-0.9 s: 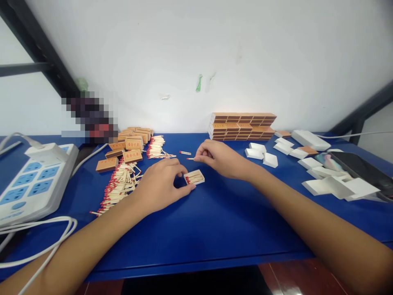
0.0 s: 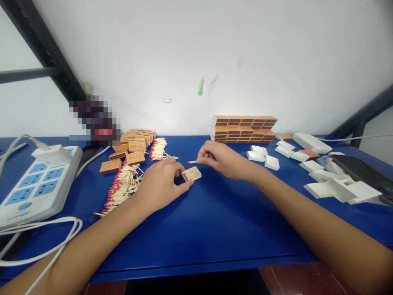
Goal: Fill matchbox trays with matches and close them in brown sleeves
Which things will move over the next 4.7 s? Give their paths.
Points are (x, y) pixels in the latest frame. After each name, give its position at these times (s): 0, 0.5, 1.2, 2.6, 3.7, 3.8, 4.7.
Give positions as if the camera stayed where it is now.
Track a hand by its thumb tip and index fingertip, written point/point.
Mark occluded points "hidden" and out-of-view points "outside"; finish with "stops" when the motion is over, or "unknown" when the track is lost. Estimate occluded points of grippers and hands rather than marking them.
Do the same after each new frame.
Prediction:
white tray filled with matches: (192, 175) (207, 193) (203, 189) (199, 184) stops
red-tipped match: hidden (172, 156) (202, 166) (202, 169) (209, 171) stops
pair of red-tipped matches: hidden (172, 156) (200, 162) (200, 163) (204, 161) (204, 162) (202, 165)
left hand: (192, 180)/(184, 177) (203, 203)/(199, 193) (201, 199)/(195, 190) (196, 193)/(191, 185) stops
right hand: (197, 160)/(200, 163) (178, 162)/(179, 157) (209, 166)/(211, 166) (204, 169)/(209, 171) (201, 157)/(212, 162) (206, 152)/(209, 158) (206, 165)/(203, 164)

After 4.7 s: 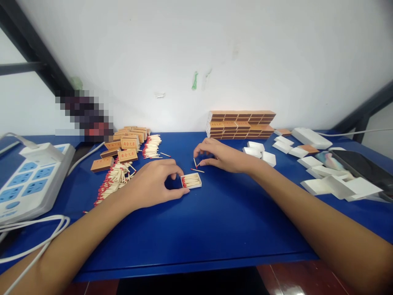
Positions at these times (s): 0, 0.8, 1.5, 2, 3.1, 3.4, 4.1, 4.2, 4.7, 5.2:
white tray filled with matches: (191, 181) (191, 179) (190, 178) (191, 182) (199, 199) (199, 197) (186, 176) (187, 176) (189, 181) (198, 196)
red-tipped match: (165, 154) (165, 154) (165, 154) (165, 154) (173, 156) (177, 166) (187, 172) hidden hidden hidden
red-tipped match: hidden hidden hidden hidden (180, 166) (179, 167) (189, 172) hidden hidden hidden
left hand: (188, 190)/(183, 182) (186, 187)/(182, 180) (185, 187)/(182, 179) (188, 191)/(183, 183) (194, 210)/(189, 199) (193, 207)/(188, 198) (183, 185)/(178, 177) (183, 185)/(179, 176) (186, 190)/(178, 183) (194, 208)/(188, 196)
right hand: (199, 163)/(196, 161) (200, 161)/(203, 164) (198, 164)/(201, 166) (197, 171)/(203, 170) (178, 155)/(179, 157) (180, 167)/(182, 167) (192, 171)/(192, 174) (193, 169)/(193, 171) (187, 180)/(193, 177) (159, 160)/(161, 156)

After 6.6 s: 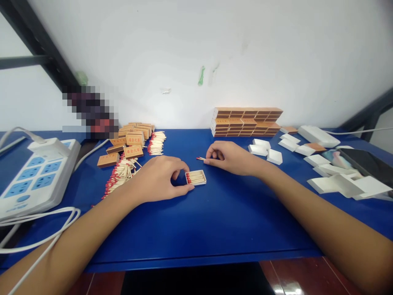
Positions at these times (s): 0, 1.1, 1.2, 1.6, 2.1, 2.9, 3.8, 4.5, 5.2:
small pinch of red-tipped matches: (201, 159) (195, 170) hidden hidden hidden hidden hidden hidden hidden
small bunch of brown sleeves: (142, 129) (142, 129) (142, 129) (142, 129) (142, 129) (142, 129) (142, 129) (135, 129) (132, 131)
right hand: (204, 161)/(209, 162) (198, 166)/(200, 170) (198, 166)/(200, 170) (198, 167)/(201, 172) (196, 173)/(188, 178) (199, 173)/(191, 179) (201, 147)/(198, 149) (144, 139)/(143, 130) (134, 147)/(141, 136)

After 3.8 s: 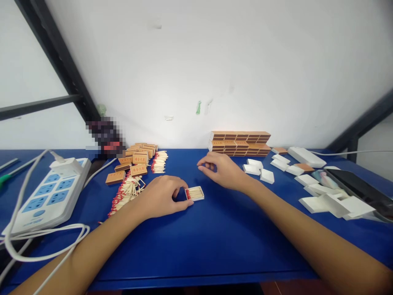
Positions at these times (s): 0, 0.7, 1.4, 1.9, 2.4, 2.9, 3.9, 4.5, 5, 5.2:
small bunch of brown sleeves: (146, 150) (143, 149) (140, 152) (187, 158) (194, 153) stops
brown matchbox sleeve: (139, 170) (139, 170) (139, 170) (139, 170) (130, 157) (122, 145) (190, 160) stops
large bunch of brown sleeves: (130, 156) (130, 156) (130, 156) (130, 156) (130, 156) (130, 156) (121, 159) (119, 160) (190, 138) (209, 161)
right hand: (201, 167)/(198, 168) (150, 158)/(150, 150) (141, 165)/(147, 156) (186, 166)/(184, 151) unknown

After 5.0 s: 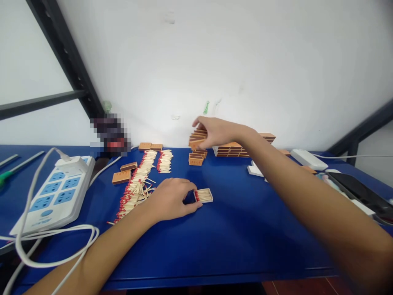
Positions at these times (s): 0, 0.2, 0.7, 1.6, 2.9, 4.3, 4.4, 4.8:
white tray filled with matches: (203, 196) (204, 195) (199, 189) (197, 183) (198, 179) (196, 183) (196, 185) (196, 179)
large bunch of brown sleeves: (198, 138) (217, 162) (221, 167) (221, 159) stops
brown sleeve with red lettering: hidden hidden (222, 173) (217, 181) (214, 177) (207, 181) (207, 182) (207, 179)
left hand: (200, 204)/(197, 197) (201, 204)/(198, 197) (196, 195)/(193, 187) (195, 190)/(191, 185) (196, 187)/(194, 179) (202, 190)/(200, 178) (204, 192)/(201, 180) (201, 186)/(197, 175)
right hand: (197, 149)/(191, 129) (216, 172)/(207, 152) (220, 175)/(221, 170) (217, 188)/(214, 179) (212, 187)/(206, 176) (210, 174)/(198, 169) (209, 178)/(197, 170) (206, 188)/(202, 178)

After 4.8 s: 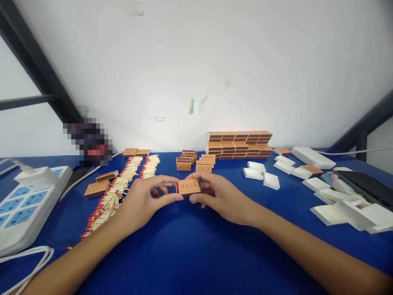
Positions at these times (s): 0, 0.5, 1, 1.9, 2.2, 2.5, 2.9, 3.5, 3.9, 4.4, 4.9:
brown sleeve with red lettering: (189, 187) (191, 183) (185, 187) (187, 183) (185, 192) (185, 192) (241, 133) (263, 140) (260, 141) stops
empty white tray: (253, 174) (253, 174) (253, 174) (253, 174) (253, 174) (253, 174) (253, 174) (253, 174) (253, 174) (252, 173) (185, 219)
empty white tray: (256, 166) (256, 166) (256, 166) (256, 166) (256, 166) (256, 166) (256, 166) (256, 166) (256, 166) (255, 165) (194, 202)
left hand: (184, 196)/(180, 183) (183, 190)/(178, 178) (180, 183)/(177, 187) (178, 182)/(179, 189) (177, 189)/(183, 200) (174, 188)/(186, 194) (171, 173)/(184, 182) (174, 180)/(184, 185) (175, 180)/(184, 185) (175, 181)/(184, 186) (196, 224)/(190, 203)
right hand: (189, 198)/(185, 186) (190, 193)/(186, 179) (187, 197)/(183, 182) (186, 196)/(181, 178) (184, 205)/(173, 184) (184, 207)/(175, 183) (236, 146)/(240, 135) (252, 146)/(256, 142) (254, 164)/(255, 160) (248, 170)/(254, 171) (194, 207)/(192, 209)

